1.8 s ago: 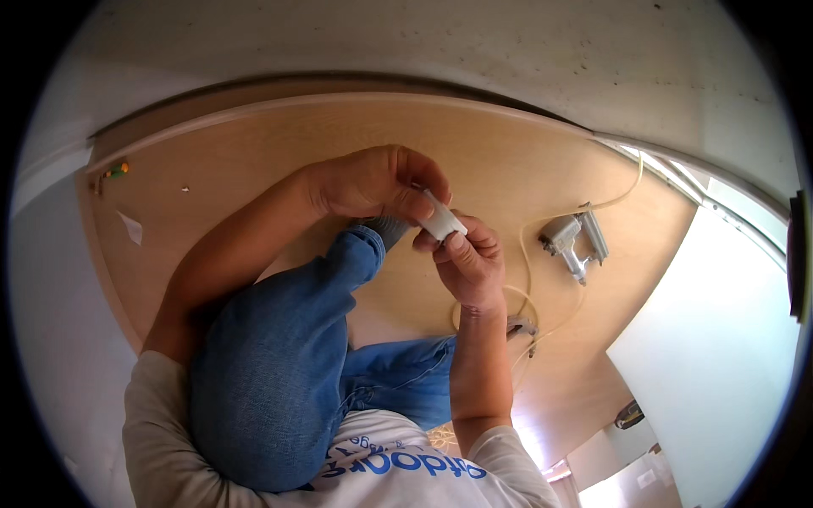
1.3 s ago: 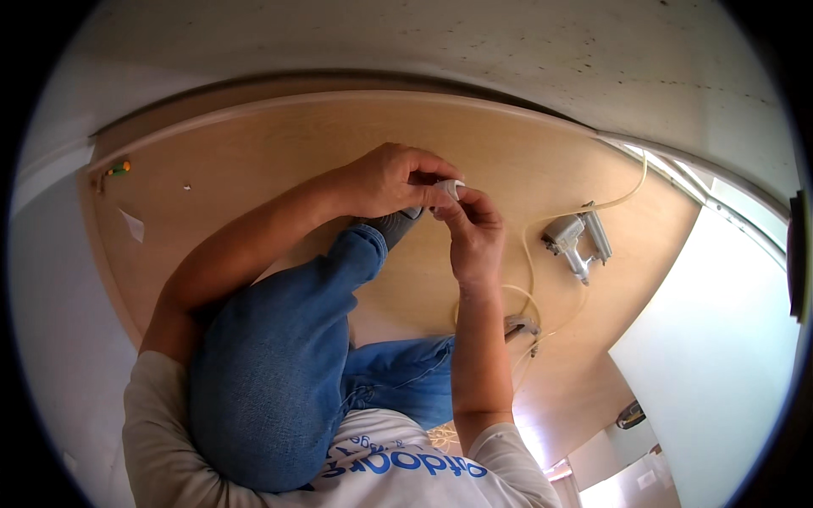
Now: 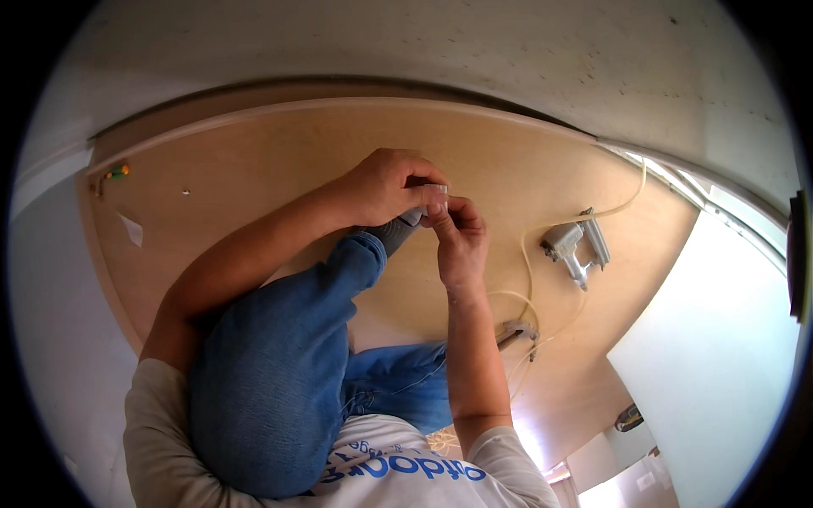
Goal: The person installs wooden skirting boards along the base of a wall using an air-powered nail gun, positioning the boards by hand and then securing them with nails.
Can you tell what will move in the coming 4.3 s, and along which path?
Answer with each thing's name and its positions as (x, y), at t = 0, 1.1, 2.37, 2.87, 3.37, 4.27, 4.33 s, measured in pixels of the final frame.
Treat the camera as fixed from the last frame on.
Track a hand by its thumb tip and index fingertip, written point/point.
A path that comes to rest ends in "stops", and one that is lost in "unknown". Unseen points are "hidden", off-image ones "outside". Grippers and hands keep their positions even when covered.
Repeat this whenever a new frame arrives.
small white shim: (436, 194) (541, 117) hidden hidden hidden hidden hidden
long wooden skirting board: (346, 100) (369, 111) (393, 84) (415, 90) (415, 89) (477, 100) (486, 103)
left hand: (442, 195)/(440, 189) (308, 117)/(313, 107) (325, 80)/(311, 88) (302, 92)/(308, 79) (314, 91)/(317, 98) (384, 109)/(405, 88) (379, 109)/(402, 86)
right hand: (434, 204)/(432, 203) (551, 125)/(550, 117) (543, 127)/(551, 132) (548, 121)/(562, 135) stops

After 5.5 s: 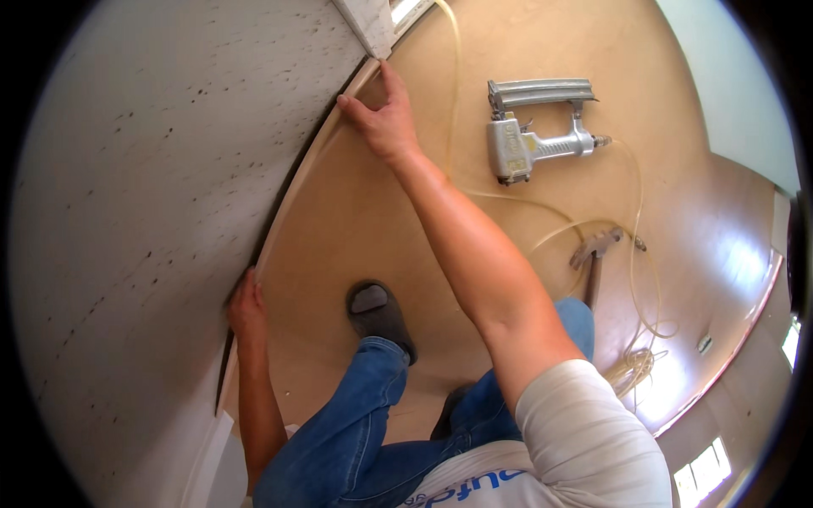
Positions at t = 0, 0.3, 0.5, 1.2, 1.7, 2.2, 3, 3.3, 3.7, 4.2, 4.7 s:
long wooden skirting board: (283, 206) (281, 208) (284, 208) (283, 208) (297, 208) (310, 215) (319, 224) (291, 209) (308, 220) (289, 211) (294, 216)
left hand: (255, 287)/(248, 270) (256, 286)/(249, 270) (257, 285)/(251, 268) (259, 282)/(251, 272) (276, 290)/(266, 278) (291, 297)/(282, 285) (305, 302)/(297, 292) (269, 284)/(261, 273) (294, 297)/(287, 286) (270, 285)/(261, 276) (275, 279)/(265, 267)

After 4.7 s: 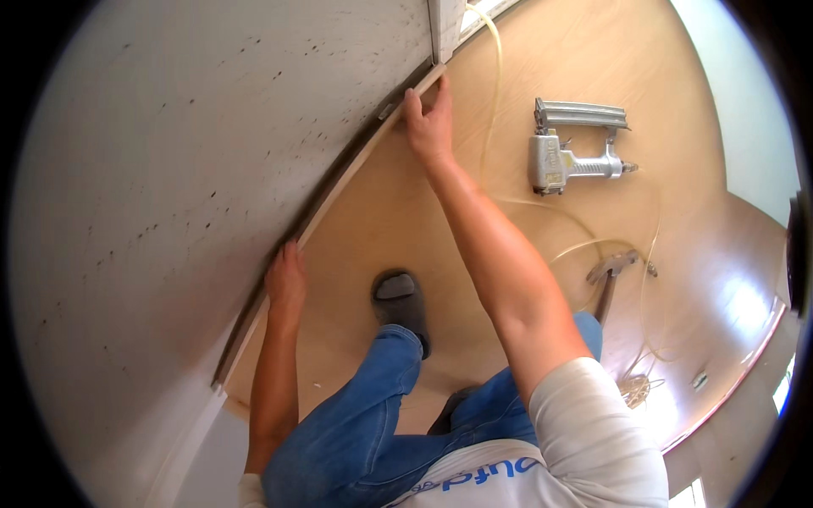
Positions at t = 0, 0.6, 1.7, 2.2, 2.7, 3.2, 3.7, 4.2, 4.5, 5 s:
long wooden skirting board: (333, 194) (326, 208) (331, 196) (329, 198) (327, 196) (319, 199) (308, 212) (304, 217) (307, 214) (314, 204)
left hand: (301, 254)/(293, 241) (294, 267)/(288, 250) (301, 260)/(294, 253) (302, 262)/(295, 253) (297, 259)/(289, 251) (290, 255)/(280, 246) (254, 297)/(269, 291) (255, 292)/(268, 284) (266, 278)/(270, 275) (307, 244)/(306, 238)
right hand: (408, 94)/(439, 76) (404, 113)/(434, 89) (402, 92)/(435, 71) (400, 94)/(436, 73) (399, 89)/(434, 70) (398, 93)/(436, 71) (403, 91)/(438, 75) (364, 136)/(401, 114) (363, 139)/(402, 115) (570, 201)/(575, 166)

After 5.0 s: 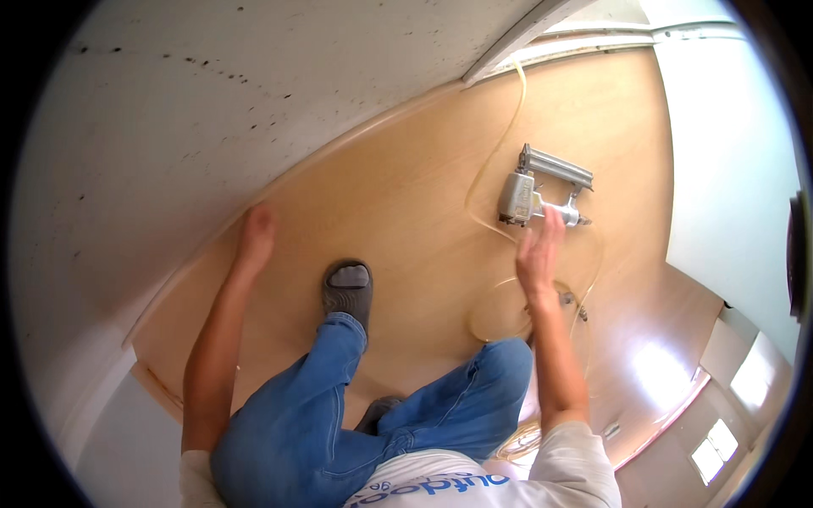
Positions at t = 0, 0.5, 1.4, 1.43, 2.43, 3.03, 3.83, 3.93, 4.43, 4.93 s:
long wooden skirting board: (290, 175) (285, 179) (297, 171) (298, 168) (367, 108) (371, 108) (371, 107) (371, 109) (389, 116) (256, 210)
silver pneumatic nail gun: (542, 189) (542, 189) (462, 153) (462, 154) (467, 146) (466, 145) (478, 177) (496, 194) (506, 214) (496, 211)
pale yellow air hose: (495, 284) (495, 284) (439, 315) (438, 316) (435, 309) (437, 310) (440, 338) (448, 346) (453, 352) (446, 345)
left hand: (272, 211)/(270, 206) (331, 181)/(348, 161) (344, 181)/(353, 164) (350, 179)/(358, 163) (357, 169)/(385, 143) (362, 168)/(387, 144) (358, 165)/(378, 144) (360, 165)/(378, 144) (374, 166)/(389, 147) (321, 205)/(336, 182)
right hand: (529, 232)/(542, 203) (534, 215)/(535, 182) (478, 157)/(465, 144) (478, 156)/(465, 144) (478, 152)/(467, 140) (478, 150)/(466, 138) (492, 176)/(481, 173) (509, 196)/(500, 191) (520, 214)/(507, 220) (519, 209)/(510, 213)

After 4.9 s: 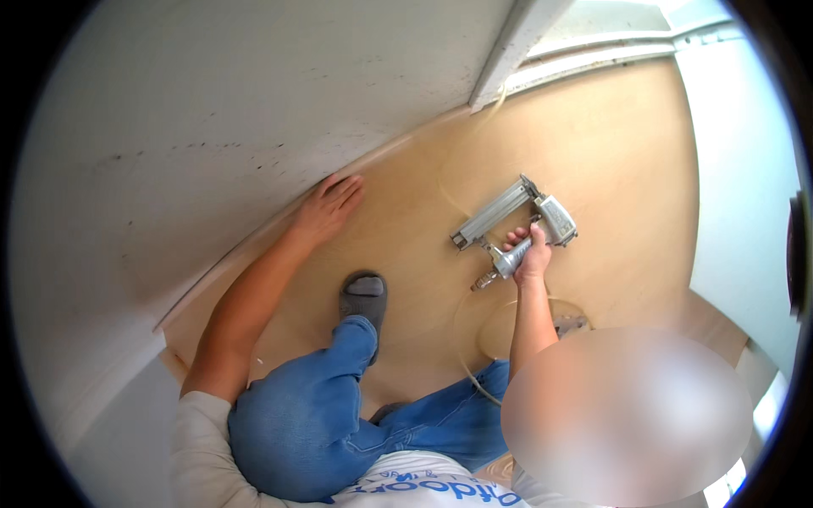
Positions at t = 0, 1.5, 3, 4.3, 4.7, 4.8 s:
long wooden skirting board: (292, 207) (235, 252) (244, 251) (249, 246) stops
silver pneumatic nail gun: (521, 229) (377, 303) (384, 306) (294, 263) stops
pale yellow air hose: (461, 358) (491, 350) (441, 346) (356, 297) stops
left hand: (353, 209)/(369, 189) (279, 371)/(278, 364) (247, 245)/(261, 245) (251, 240)/(269, 235) stops
right hand: (542, 227)/(534, 231) (398, 328)/(380, 294) (396, 331)/(381, 298) (307, 279)/(295, 261) stops

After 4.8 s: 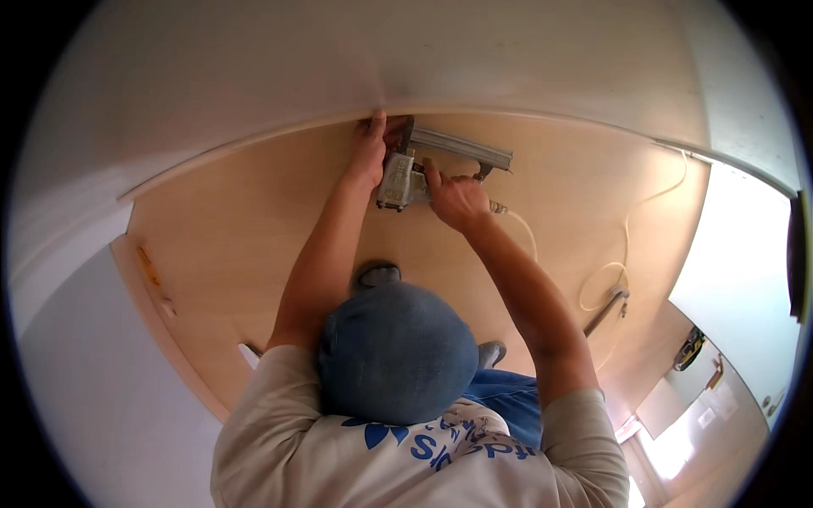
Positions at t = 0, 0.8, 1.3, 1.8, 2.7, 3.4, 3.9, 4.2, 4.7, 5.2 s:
long wooden skirting board: (394, 112) (430, 104) (438, 104) (444, 110) (440, 107) (446, 108) (482, 107) stops
silver pneumatic nail gun: (427, 165) (464, 220) (561, 177) (543, 168) (542, 165) (521, 229) (520, 232) (521, 234) (519, 228) (541, 192)
pale yellow air hose: (528, 230) (536, 310) (477, 288) (474, 277) (472, 275) (466, 329) (463, 329) (465, 328) (458, 327) (577, 331)
left hand: (379, 108)/(392, 114) (379, 108)/(382, 110) (376, 107)/(380, 111) (378, 112)/(382, 115) (376, 108)/(379, 110) (375, 109)/(380, 113) (466, 154)/(462, 138) (472, 155)/(464, 139) (321, 267)/(315, 254) (349, 460)/(347, 455)
right hand: (437, 191)/(429, 159) (467, 249)/(472, 218) (583, 179)/(570, 172) (565, 169)/(551, 166) (562, 166)/(549, 163) (538, 229)/(528, 228) (538, 229)/(528, 229) (540, 231)/(530, 230) (541, 226)/(527, 229) (539, 179)/(540, 186)

